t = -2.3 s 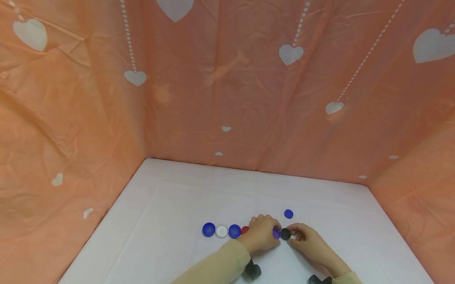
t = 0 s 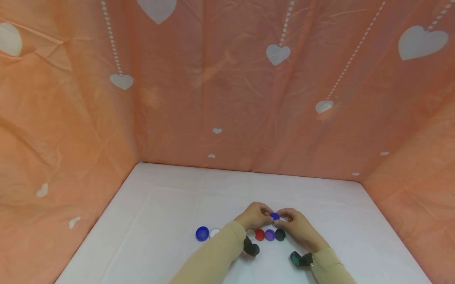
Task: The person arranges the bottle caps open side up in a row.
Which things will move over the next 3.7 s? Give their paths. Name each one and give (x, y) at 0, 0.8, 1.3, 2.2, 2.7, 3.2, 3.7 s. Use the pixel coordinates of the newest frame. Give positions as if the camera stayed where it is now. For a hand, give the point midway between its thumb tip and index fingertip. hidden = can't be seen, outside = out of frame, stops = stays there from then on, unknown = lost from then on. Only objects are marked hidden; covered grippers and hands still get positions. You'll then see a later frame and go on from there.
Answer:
small blue bottle cap: (275, 216) (277, 213) (278, 213) (278, 217) (279, 219) (286, 225) (289, 232)
left hand: (271, 218) (274, 214) (274, 214) (273, 217) (273, 217) (283, 226) (285, 236)
right hand: (272, 218) (273, 216) (275, 215) (279, 216) (279, 220) (284, 227) (287, 233)

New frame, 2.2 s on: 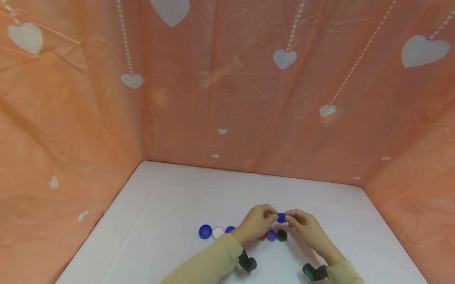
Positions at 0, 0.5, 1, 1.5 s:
small blue bottle cap: (281, 218) (281, 220) (289, 226) (291, 233)
left hand: (276, 217) (276, 218) (285, 226) (287, 237)
right hand: (281, 217) (281, 220) (286, 228) (289, 234)

